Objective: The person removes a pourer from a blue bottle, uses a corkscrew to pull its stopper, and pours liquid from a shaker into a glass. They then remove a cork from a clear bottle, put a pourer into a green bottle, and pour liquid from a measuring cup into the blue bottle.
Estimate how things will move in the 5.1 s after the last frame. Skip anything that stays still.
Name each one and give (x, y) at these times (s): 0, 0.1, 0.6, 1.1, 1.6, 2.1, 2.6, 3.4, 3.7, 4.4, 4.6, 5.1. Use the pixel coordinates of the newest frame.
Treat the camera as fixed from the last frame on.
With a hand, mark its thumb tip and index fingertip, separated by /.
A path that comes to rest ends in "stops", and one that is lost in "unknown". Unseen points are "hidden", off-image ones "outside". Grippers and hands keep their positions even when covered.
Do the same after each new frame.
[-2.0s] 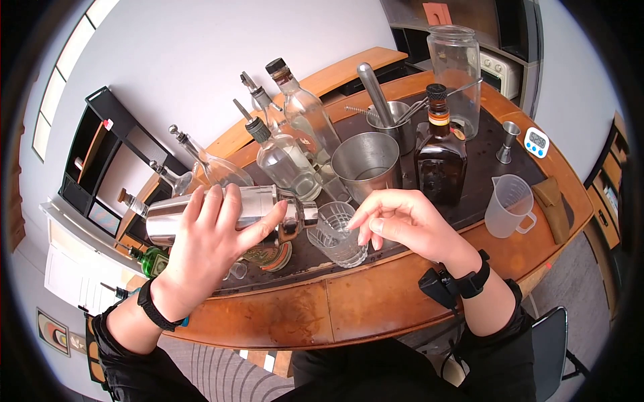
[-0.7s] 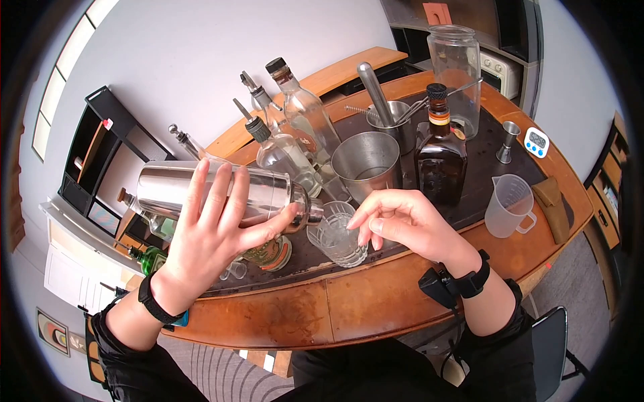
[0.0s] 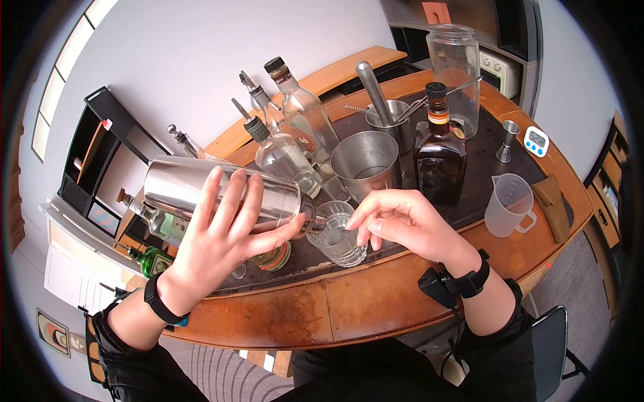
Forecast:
steel cocktail shaker: (229, 196) (229, 196) (230, 198) (227, 224) (162, 310) (161, 303) stops
clear bottle with green and orange label: (272, 258) (272, 258) (272, 258) (272, 258) (272, 258) (272, 258) (272, 258) (214, 292) (215, 325) (231, 327) (229, 317) (234, 327)
black bottle cap: hidden hidden hidden hidden (198, 194) (198, 194) (198, 194) (166, 254) (172, 301) (164, 306) (161, 308) (155, 312)
left hand: (247, 220)/(309, 216) (247, 220)/(309, 215) (246, 222)/(309, 217) (221, 250)/(261, 215) (167, 316)/(130, 302) (171, 308)/(135, 305) (174, 319)/(140, 316) (214, 332)/(183, 294) (243, 340)/(196, 299) (247, 336)/(209, 307) stops
right hand: (369, 224)/(354, 229) (369, 224)/(354, 229) (371, 226)/(353, 228) (369, 226)/(352, 230) (369, 225)/(354, 227) (311, 250)/(300, 249) (177, 219)/(176, 188) (163, 271)/(165, 250) (168, 307)/(173, 289) (147, 306)/(151, 296) (138, 279)/(140, 267) (162, 320)/(153, 304)

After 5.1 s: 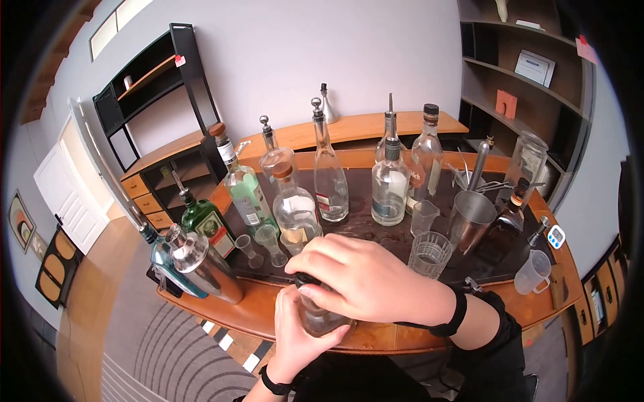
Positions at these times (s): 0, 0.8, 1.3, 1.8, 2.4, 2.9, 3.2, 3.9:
clear bottle with green and orange label: (322, 317) (320, 302) (319, 292) (348, 183) (359, 214) stops
black bottle cap: (305, 278) (316, 244) (321, 229) (363, 161) stops
left hand: (348, 327)/(310, 291) (345, 328)/(304, 279) (359, 309)/(327, 261) (383, 225)/(361, 190) (348, 286)/(346, 260) (261, 313)/(264, 318) (255, 311)/(260, 319) (267, 313)/(270, 319)
right hand: (308, 290)/(302, 268) (318, 318)/(306, 269) (458, 239)/(464, 185) (462, 247)/(460, 211) (473, 223)/(467, 202) (524, 166)/(531, 166) (514, 181)/(529, 178) (533, 165)/(535, 161)

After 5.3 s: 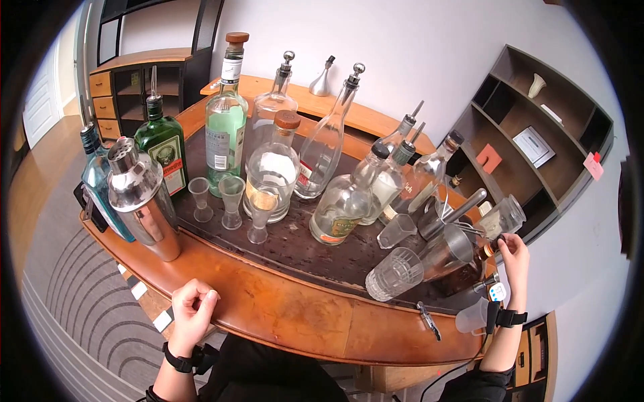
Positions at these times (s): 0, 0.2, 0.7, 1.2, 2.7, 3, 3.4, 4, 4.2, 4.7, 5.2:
cut-glass tumbler: (393, 274) (393, 274) (393, 274) (393, 274) (393, 274) (393, 274) (393, 274) (392, 271) (388, 265) (376, 244) (377, 245)
open steel mixing tin: (445, 252) (445, 252) (445, 252) (445, 252) (443, 247) (443, 237) stops
right hand: (502, 241)/(504, 237) (511, 235)/(513, 230) (506, 238)/(508, 233) (501, 242)/(503, 237) (443, 261)/(472, 219) (444, 248)/(472, 214) (437, 279)/(460, 244) (391, 287)/(421, 235) (386, 279)/(415, 229) (373, 259)/(401, 213) (427, 253)/(421, 262)

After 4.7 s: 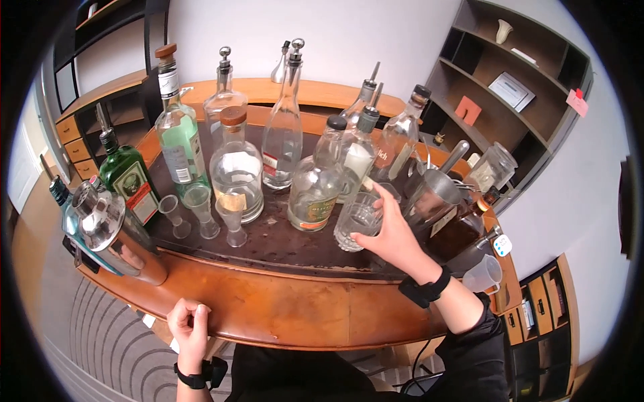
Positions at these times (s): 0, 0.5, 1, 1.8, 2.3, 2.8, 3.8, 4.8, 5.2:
round clear bottle with tan label: (238, 176) (238, 176) (238, 176) (237, 177) (233, 178) (225, 126) (319, 303) (326, 310) (320, 313)
wood-topped cork stopper: (233, 116) (233, 116) (233, 116) (232, 113) (224, 118) (202, 37) (347, 276) (363, 281) (375, 290)
left hand: (203, 305)/(202, 315) (203, 303)/(206, 312) (230, 281)/(228, 274) (252, 128)/(235, 109) (249, 136)/(239, 119) (227, 58)/(223, 45) (378, 308)/(363, 264) (358, 307)/(354, 264) (354, 305)/(351, 271)
right hand: (357, 238)/(377, 184) (413, 222)/(409, 231) (415, 230)/(412, 243) (418, 231)/(414, 244) (416, 234)/(412, 246) (417, 235)/(413, 247) (418, 235)/(413, 247) (338, 303)/(362, 260) (354, 306)/(391, 258)

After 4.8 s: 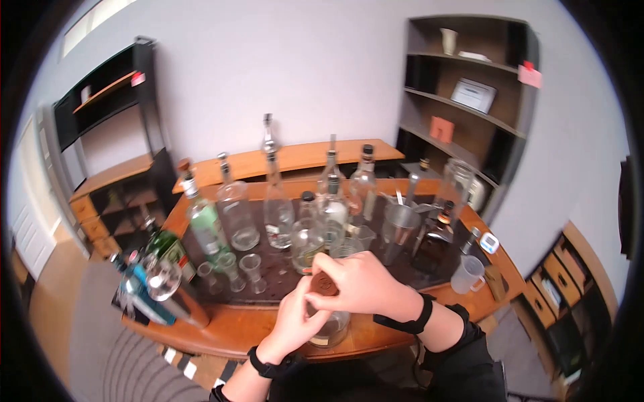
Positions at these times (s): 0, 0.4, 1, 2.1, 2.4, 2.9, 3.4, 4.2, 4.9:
wood-topped cork stopper: (324, 284) (330, 286) (338, 275) (324, 290) (323, 286) (319, 292) (324, 287) (328, 284) (324, 277)
left hand: (333, 305)/(324, 279) (332, 306)/(325, 285) (337, 305)/(324, 283) (328, 308)/(322, 279) (332, 308)/(323, 282) (336, 312)/(311, 278) (335, 313)/(312, 278) (332, 300)/(331, 271) (325, 291)/(322, 259)
right hand: (312, 298)/(322, 274) (316, 295)/(333, 269) (328, 288)/(335, 263) (316, 305)/(300, 276) (324, 309)/(314, 268) (337, 315)/(323, 287) (353, 297)/(344, 266) (332, 313)/(331, 280) (335, 315)/(335, 287)

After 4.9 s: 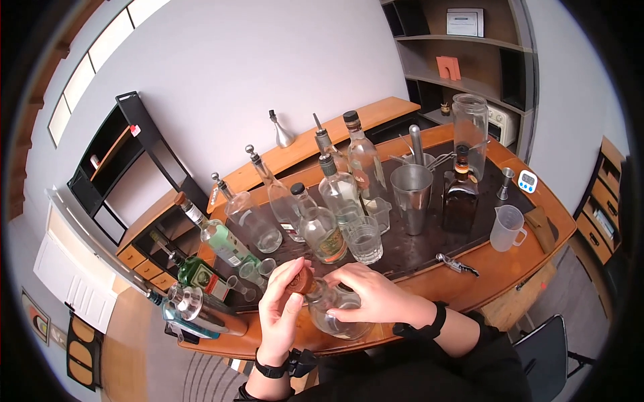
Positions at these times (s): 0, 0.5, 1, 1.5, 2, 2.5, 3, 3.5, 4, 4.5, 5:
round clear bottle with tan label: (336, 311) (339, 311) (339, 313) (342, 310) (342, 312) (241, 235) (255, 222) (273, 238) (274, 244) stops
wood-topped cork stopper: (300, 280) (307, 287) (310, 291) (316, 285) (313, 287) (161, 215) (216, 184) (244, 200) (245, 212) stops
left hand: (300, 295)/(299, 260) (312, 297)/(315, 272) (316, 303)/(316, 277) (332, 314)/(318, 278) (338, 304)/(335, 280) (189, 214)/(196, 205) (232, 190)/(225, 182) (260, 207)/(252, 200) (258, 216)/(252, 211) (205, 307)/(177, 295) (215, 316)/(175, 314)
right hand: (334, 313)/(328, 283) (333, 313)/(330, 286) (367, 274)/(361, 257) (400, 245)/(394, 247) (401, 245)/(394, 247) (402, 245)/(397, 248) (402, 247)/(397, 248) (401, 248)/(396, 249) (402, 246)/(396, 249) (401, 244)/(396, 248) (402, 239)/(399, 246)

